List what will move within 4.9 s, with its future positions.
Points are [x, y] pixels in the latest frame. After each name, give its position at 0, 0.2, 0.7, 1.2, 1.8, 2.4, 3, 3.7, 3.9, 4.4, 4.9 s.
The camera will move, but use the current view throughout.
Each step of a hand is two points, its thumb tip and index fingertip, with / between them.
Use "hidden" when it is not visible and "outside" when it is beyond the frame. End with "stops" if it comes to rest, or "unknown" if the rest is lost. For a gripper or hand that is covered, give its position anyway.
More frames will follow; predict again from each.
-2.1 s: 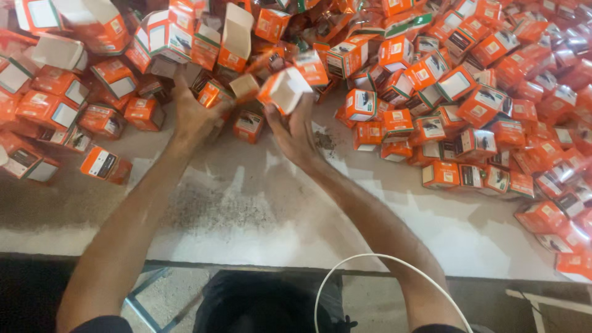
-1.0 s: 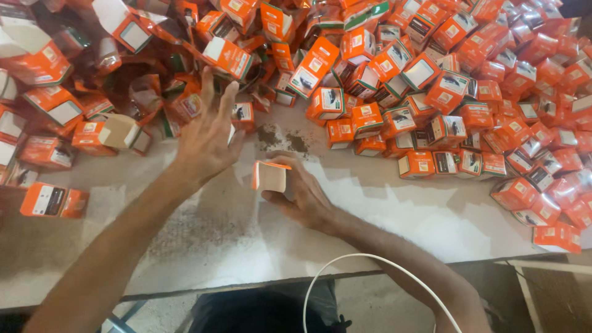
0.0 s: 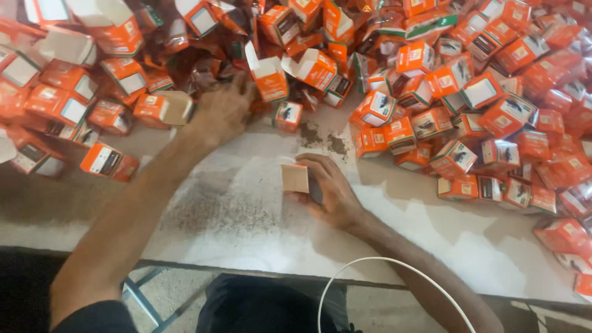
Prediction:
small orange carton: [297, 179] [302, 175] [305, 176] [298, 172] [297, 171] [302, 179] [308, 177] [354, 144] stops
small orange carton: [289, 115] [289, 115] [289, 115] [289, 115] [289, 115] [289, 115] [289, 115] [320, 160] [314, 165] [320, 179] [309, 173]
orange and green plastic packet: hidden [239, 78] [297, 181] [299, 173] [294, 172] hidden hidden hidden hidden hidden hidden
orange and green plastic packet: hidden hidden hidden hidden hidden hidden hidden hidden [313, 112] [309, 176] [303, 180]
left hand: [249, 120]/[252, 84] [257, 109]/[261, 81] [288, 197]/[302, 173] [300, 176]/[295, 155] [287, 167]/[295, 161] [292, 194]/[300, 173] [288, 196]/[292, 187] [305, 119]/[315, 90] [306, 124]/[321, 104] [287, 186]/[295, 170] [285, 184]/[297, 166]
right hand: [294, 198]/[298, 165] [303, 197]/[313, 161] [309, 202]/[311, 169] [306, 197]/[311, 163] [307, 193]/[299, 163] [308, 193]/[318, 171] [312, 195]/[308, 158] [316, 183]/[336, 139] [310, 186]/[322, 150] [307, 195]/[311, 166] [310, 195]/[313, 163]

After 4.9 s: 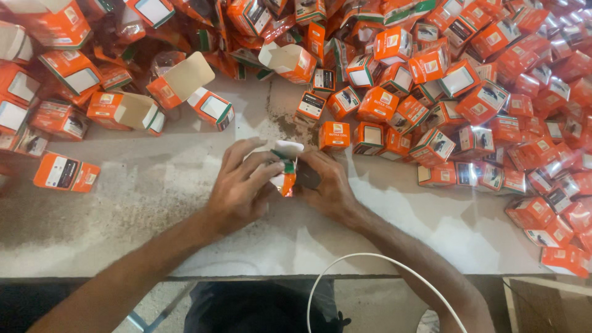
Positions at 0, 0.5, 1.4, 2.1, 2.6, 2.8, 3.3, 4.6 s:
small orange carton: [291, 168] [288, 170] [281, 166] [282, 168] [289, 170] [290, 169] [362, 103] [359, 89]
small orange carton: [213, 108] [213, 108] [213, 108] [213, 108] [213, 108] [213, 108] [214, 118] [290, 170]
left hand: [267, 181]/[278, 161] [275, 165]/[273, 158] [286, 181]/[276, 158] [272, 164]/[275, 159] [280, 187]/[284, 169] [283, 183]/[283, 170] [228, 127]/[236, 90] [219, 137]/[230, 118]
right hand: [294, 189]/[294, 156] [286, 188]/[302, 152] [290, 186]/[309, 155] [292, 188]/[285, 158] [295, 186]/[306, 161] [290, 186]/[305, 161] [330, 138]/[373, 110] [284, 187]/[300, 148]

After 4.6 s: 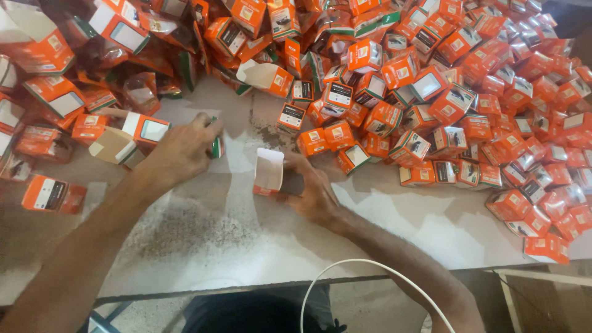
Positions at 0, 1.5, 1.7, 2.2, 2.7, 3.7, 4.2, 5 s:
small orange carton: [269, 175] [267, 180] [267, 180] [270, 180] [315, 134] hidden hidden hidden
small orange carton: [269, 79] [269, 79] [269, 79] [269, 79] [269, 79] [270, 179] [268, 183] [270, 173]
orange and green plastic packet: [215, 141] [267, 184] hidden hidden hidden hidden hidden hidden
orange and green plastic packet: hidden hidden hidden hidden hidden [227, 88] [212, 139] [264, 174]
orange and green plastic packet: hidden hidden hidden hidden hidden [252, 81] [240, 120] [236, 121]
left hand: [207, 151]/[217, 133] [255, 191]/[268, 174] [264, 173]/[260, 173] [266, 195]/[267, 181] [248, 134]/[246, 123] [229, 98]/[239, 78] [228, 148]/[213, 132] [264, 182]/[268, 171]
right hand: [272, 196]/[285, 157] [276, 199]/[270, 172] [274, 198]/[271, 176] [279, 197]/[289, 172] [312, 146]/[324, 122] [265, 200]/[270, 163] [266, 201]/[273, 169] [266, 200]/[271, 168]

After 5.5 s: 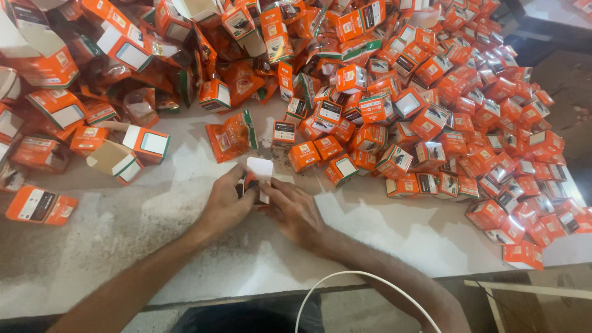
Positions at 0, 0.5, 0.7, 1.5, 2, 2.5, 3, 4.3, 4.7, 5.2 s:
small orange carton: [257, 185] [260, 191] [262, 197] [282, 170] hidden hidden hidden hidden hidden hidden
small orange carton: [146, 142] [146, 142] [146, 142] [146, 142] [272, 188] [265, 191] [272, 187] [264, 190] [271, 189] [341, 110]
orange and green plastic packet: [232, 136] [232, 136] [232, 136] [232, 136] [232, 136] [232, 146] [267, 192] hidden hidden hidden
flattened orange carton: [42, 206] [42, 206] [42, 206] [42, 206] [42, 206] [42, 206] [42, 206] [42, 206] [42, 206] [16, 202]
left hand: [256, 188]/[258, 178] [258, 191]/[264, 179] [261, 216]/[265, 188] [220, 197]/[241, 176] [251, 201]/[274, 173] [233, 163]/[237, 139] [262, 210]/[268, 186] [255, 202]/[264, 183] [261, 205]/[258, 196] [136, 177]/[109, 149]
right hand: [265, 212]/[263, 184] [265, 209]/[266, 191] [274, 212]/[279, 185] [280, 180]/[287, 150] [265, 200]/[279, 158] [266, 211]/[273, 182] [274, 209]/[273, 180] [269, 206]/[277, 184] [269, 205]/[276, 181] [310, 153]/[335, 136]

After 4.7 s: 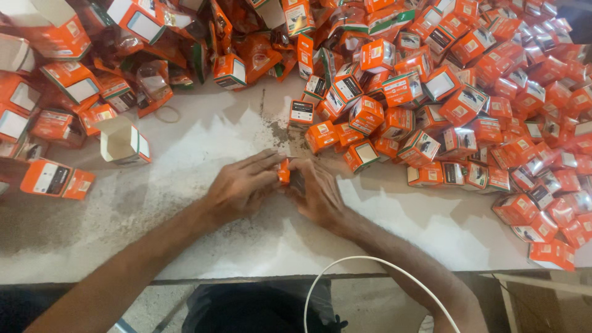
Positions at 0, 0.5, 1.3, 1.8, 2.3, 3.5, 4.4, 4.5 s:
small orange carton: [286, 172] [366, 90] [369, 84] stops
small orange carton: [124, 142] [120, 138] [275, 173] [288, 176] [282, 181] [270, 173] [271, 174] [311, 133]
orange and green plastic packet: hidden hidden [165, 87] [270, 178] [277, 183] hidden hidden hidden
flattened orange carton: [57, 179] [34, 178] [21, 181] [12, 183] stops
left hand: [275, 188]/[273, 180] [150, 156]/[123, 126] [176, 125]/[174, 85] [254, 187]/[242, 198] [275, 189]/[278, 172] [269, 170]/[270, 168] [262, 192]/[262, 179] [230, 127]/[229, 105]
right hand: [284, 189]/[292, 165] [329, 137]/[357, 120] [274, 193]/[278, 158] [275, 199]/[279, 173] [278, 196]/[280, 168] [273, 194]/[275, 171] [277, 186]/[276, 157] [308, 140]/[330, 115]

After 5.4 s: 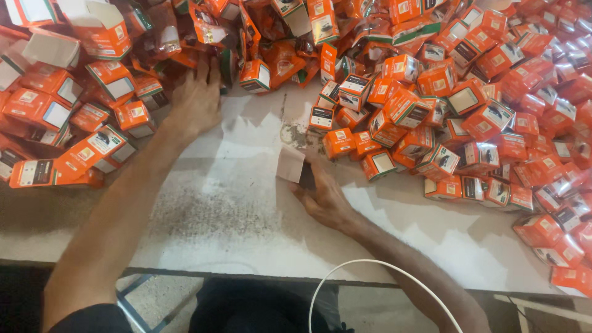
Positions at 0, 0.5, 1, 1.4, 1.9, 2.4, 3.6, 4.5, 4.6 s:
small orange carton: [294, 167] [291, 170] [293, 172] [293, 172] [293, 171] [290, 176] [292, 181] [279, 180] [280, 181]
orange and green plastic packet: hidden [230, 144] [243, 166] [243, 168] [225, 164] [231, 185] [289, 182] hidden hidden
orange and green plastic packet: hidden [219, 114] [230, 134] [226, 137] [219, 104] stops
left hand: [222, 103]/[213, 53] [236, 156]/[227, 137] [240, 173]/[236, 157] [246, 198]/[234, 171] [238, 174]/[222, 146] [237, 204]/[235, 185] [287, 193]/[289, 173] [271, 173]/[276, 178] [276, 176]/[280, 178]
right hand: [292, 186]/[305, 148] [293, 188]/[299, 155] [294, 188]/[300, 156] [294, 189]/[299, 157] [294, 189]/[300, 156] [293, 194]/[307, 158] [297, 201]/[304, 171] [291, 203]/[281, 176] [292, 202]/[283, 179]

